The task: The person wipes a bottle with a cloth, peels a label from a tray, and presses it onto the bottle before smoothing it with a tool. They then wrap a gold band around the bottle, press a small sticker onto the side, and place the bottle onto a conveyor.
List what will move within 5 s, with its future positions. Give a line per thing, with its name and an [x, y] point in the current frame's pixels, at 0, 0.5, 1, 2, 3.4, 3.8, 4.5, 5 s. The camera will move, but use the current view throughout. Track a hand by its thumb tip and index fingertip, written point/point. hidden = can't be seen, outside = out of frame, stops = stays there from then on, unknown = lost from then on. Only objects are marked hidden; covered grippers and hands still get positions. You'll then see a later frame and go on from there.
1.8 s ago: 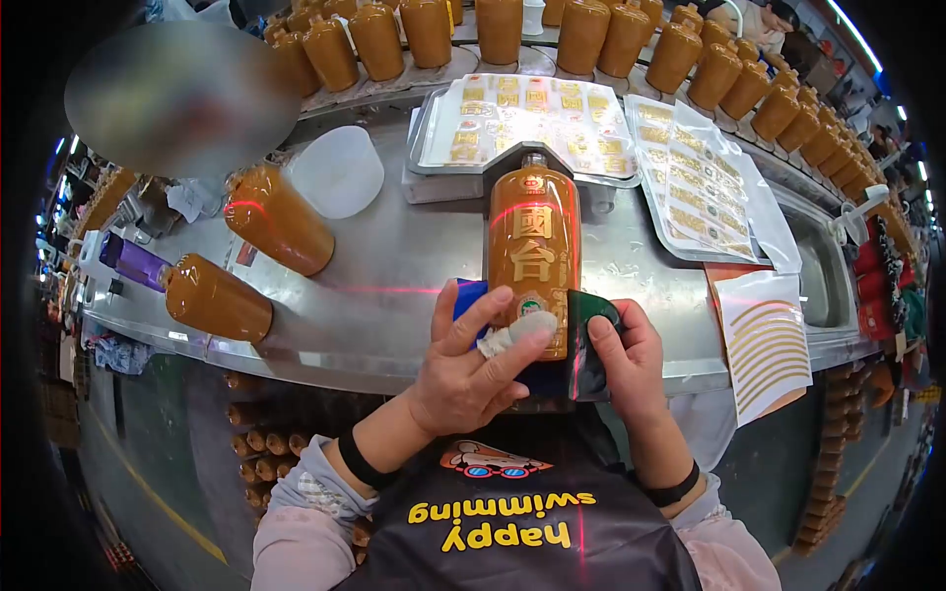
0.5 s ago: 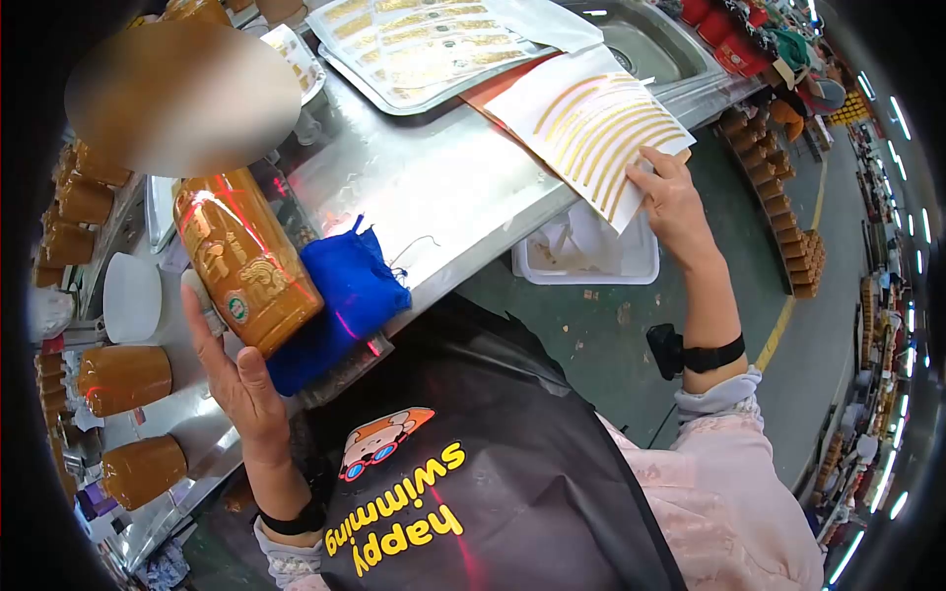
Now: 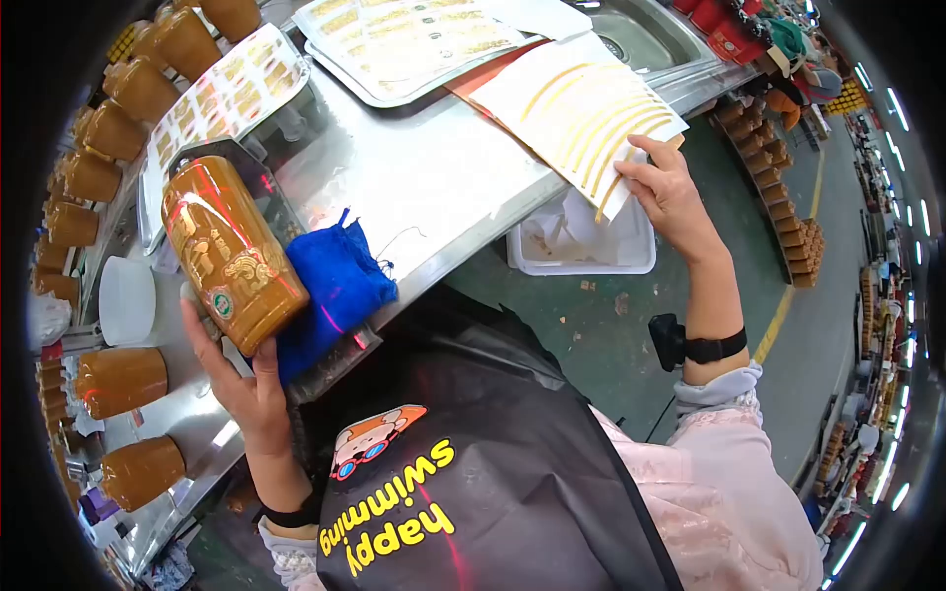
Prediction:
amber ceramic bottle with gold characters: [232, 251] [232, 247] [166, 309] [205, 279] [204, 268] [204, 265] [193, 275] [201, 279]
thin gold band strip: [628, 174] [621, 175] [266, 338] [262, 347] [264, 334] [265, 324] [246, 343] [261, 344]
left hand: [267, 332]/[189, 298] [281, 325]/[198, 296] [247, 398]/[186, 331] [237, 363]/[238, 359] [237, 349]/[220, 323] [235, 342]/[216, 320] [225, 384]/[198, 367] [274, 390]/[258, 389]
right hand: [633, 187]/[619, 165] [629, 175]/[633, 174] [286, 314]/[274, 312] [276, 330]/[282, 319] [274, 323]/[287, 306] [270, 300]/[281, 297] [248, 332]/[266, 310] [266, 330]/[287, 307]

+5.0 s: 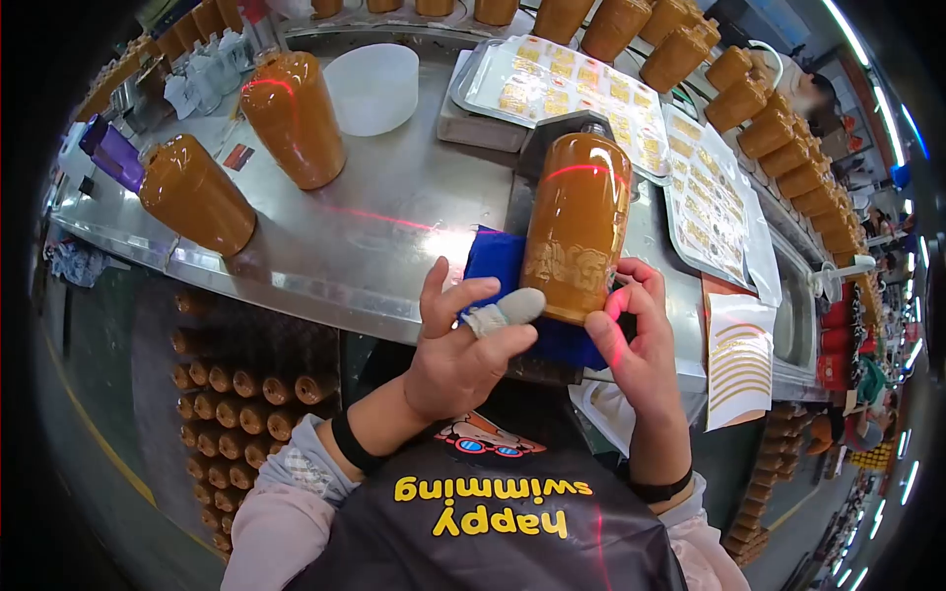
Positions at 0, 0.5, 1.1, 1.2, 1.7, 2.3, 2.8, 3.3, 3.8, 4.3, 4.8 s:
amber ceramic bottle with gold characters: [578, 225] [594, 230] [598, 230] [599, 229] [597, 228] [594, 227] [595, 227] [593, 228] [594, 227] [593, 226] [601, 228]
thin gold band strip: [563, 315] [597, 322] [600, 322] [604, 324] [617, 327] [616, 325] [615, 326] [613, 326] [613, 324] [615, 325] [607, 324]
left hand: [513, 344]/[526, 336] [546, 354]/[554, 362] [567, 322]/[591, 295] [555, 328]/[577, 319] [564, 352]/[582, 359] [556, 345]/[581, 353] [549, 343]/[573, 346] [549, 344]/[575, 350] [548, 344]/[574, 350] [551, 346]/[575, 352] [554, 330]/[589, 334]
right hand: [586, 316]/[608, 321] [622, 330]/[621, 324] [625, 344]/[635, 337] [637, 344]/[644, 340] [652, 339]/[654, 345] [649, 337]/[652, 343] [651, 337]/[652, 343] [647, 330]/[648, 337] [648, 328]/[647, 339] [641, 341]/[646, 342] [634, 340]/[644, 341]

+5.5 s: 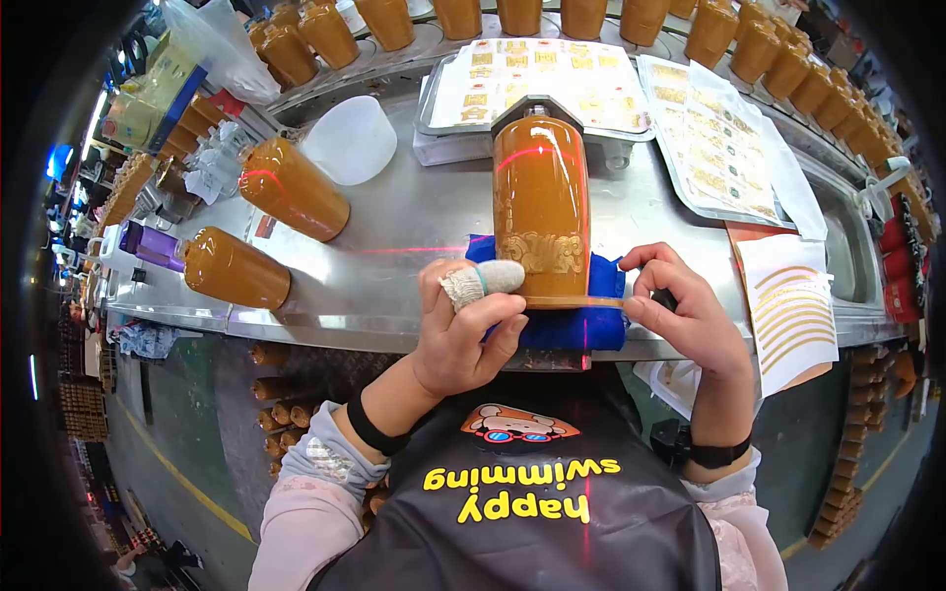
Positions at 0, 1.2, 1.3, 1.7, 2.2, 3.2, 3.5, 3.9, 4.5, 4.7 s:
dark green scraper card: [664, 298] [655, 318] [656, 323] [662, 310] [652, 301] [667, 306] [662, 303] [651, 301] [673, 312] [665, 305]
thin gold band strip: [572, 301] [565, 302] [562, 306] [567, 303] [570, 301] [580, 303] [592, 302] [574, 301] [591, 308] [588, 303]
left hand: [522, 325]/[518, 293] [531, 309]/[504, 203] [522, 305]/[497, 203] [525, 293]/[494, 204] [514, 323]/[513, 283] [528, 326]/[531, 304] [536, 337]/[554, 339] [551, 305]/[537, 260] [520, 324]/[537, 327] [519, 333]/[538, 339]
right hand: [627, 311]/[647, 309] [613, 340]/[628, 325] [618, 345]/[631, 335] [628, 318]/[639, 318] [618, 305]/[628, 308] [633, 313]/[643, 313] [630, 308]/[640, 310] [616, 305]/[628, 306] [638, 320]/[649, 320] [631, 310]/[642, 312]

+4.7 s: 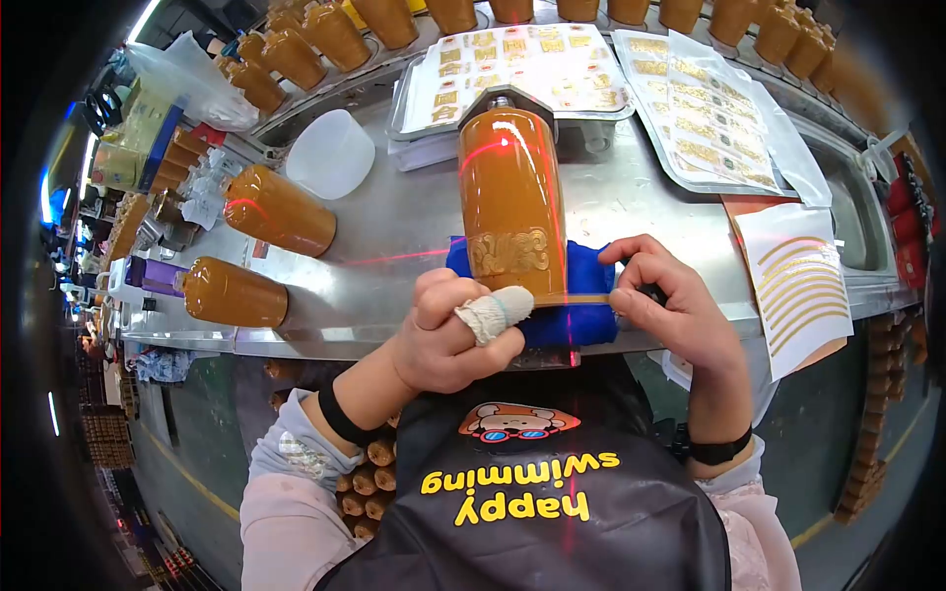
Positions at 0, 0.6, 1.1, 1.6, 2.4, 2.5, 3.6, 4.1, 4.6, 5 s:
dark green scraper card: [650, 294] [642, 291] [639, 289] [636, 287] [631, 290] [629, 290] hidden hidden hidden hidden
thin gold band strip: [566, 298] [570, 298] [564, 297] [565, 295] [560, 297] [564, 297] [533, 304] stops
left hand: [499, 334]/[514, 341] [513, 329]/[535, 334] [508, 335]/[526, 336] [512, 334]/[530, 335] [507, 333]/[527, 333] [510, 331]/[532, 333] [526, 304]/[506, 237] [524, 292]/[490, 228] [524, 290]/[493, 228] [511, 294]/[478, 232]
right hand: [613, 302]/[627, 303] [606, 299]/[622, 305] [598, 298]/[613, 299] [595, 295]/[611, 297] [588, 297]/[609, 297] [587, 298]/[606, 297] [570, 316]/[590, 294] [562, 313]/[583, 295] stops

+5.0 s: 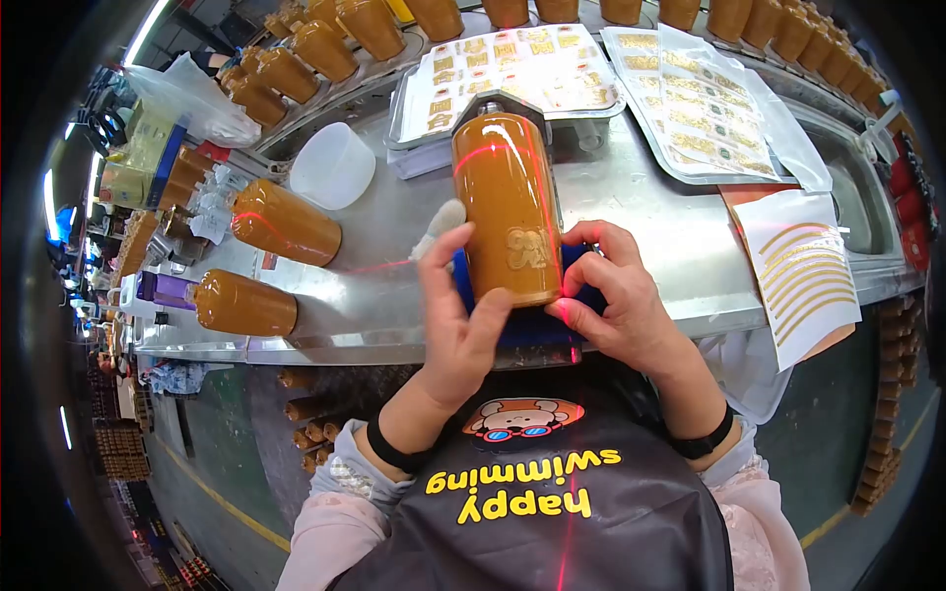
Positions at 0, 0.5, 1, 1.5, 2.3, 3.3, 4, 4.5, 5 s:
left hand: [506, 293]/[471, 234] [522, 337]/[544, 336] [508, 336]/[510, 327] [497, 289]/[462, 241] [508, 285]/[467, 234] [517, 309]/[474, 234] [528, 306]/[474, 224] [520, 300]/[453, 223] [538, 295]/[467, 208]
right hand: [557, 311]/[579, 292] [558, 310]/[577, 292] [552, 310]/[574, 293] [551, 314]/[574, 295] [552, 312]/[577, 294] [554, 270]/[563, 244] [555, 271]/[563, 246] [559, 270]/[565, 247] [565, 266]/[569, 245]

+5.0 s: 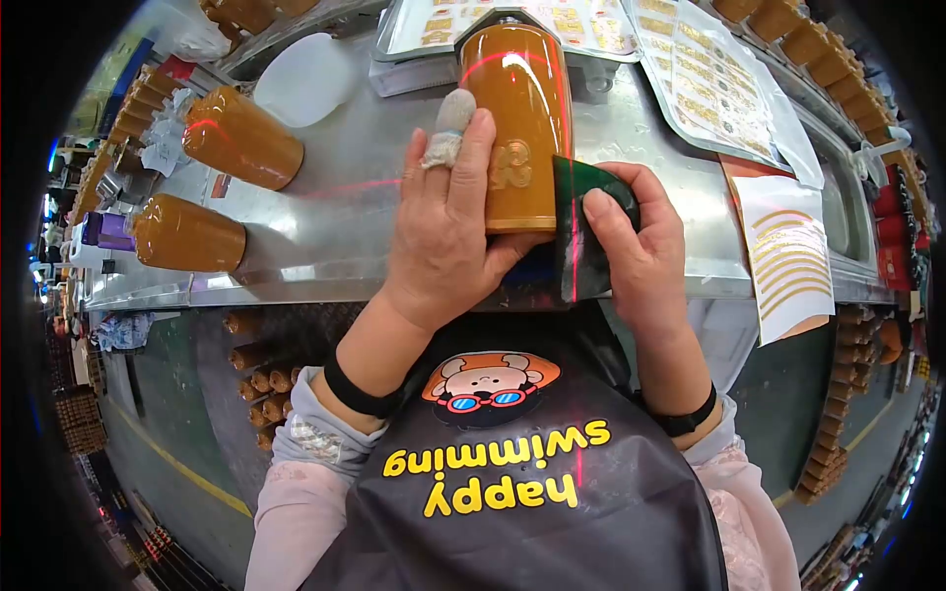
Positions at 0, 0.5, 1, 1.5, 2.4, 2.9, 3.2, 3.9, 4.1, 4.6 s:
amber ceramic bottle with gold characters: [511, 130] [517, 124] [520, 129] [502, 143] [497, 152] [501, 143] [498, 147] [502, 135] [504, 134] hidden
sheet of wide gold labels with green seals: [717, 81] [717, 81] [717, 81] [717, 81] [712, 79] [703, 66] [694, 84] stops
translucent white cover sheet: [791, 133] [791, 133] [791, 133] [791, 133] [791, 133] [791, 133] [791, 133] [775, 119] stops
left hand: [545, 228]/[486, 112] [526, 228]/[499, 117] [521, 230]/[455, 139] [506, 250]/[436, 159] [500, 256]/[447, 159] [510, 251]/[442, 156] [507, 252]/[434, 160] [510, 229]/[427, 142] [514, 232]/[430, 142] unknown
right hand: [585, 197]/[586, 177] [582, 199]/[582, 181] [805, 176]/[786, 145] [771, 86]/[762, 78] [738, 37]/[735, 32] outside [772, 59]/[763, 46] [803, 184]/[804, 171] stops

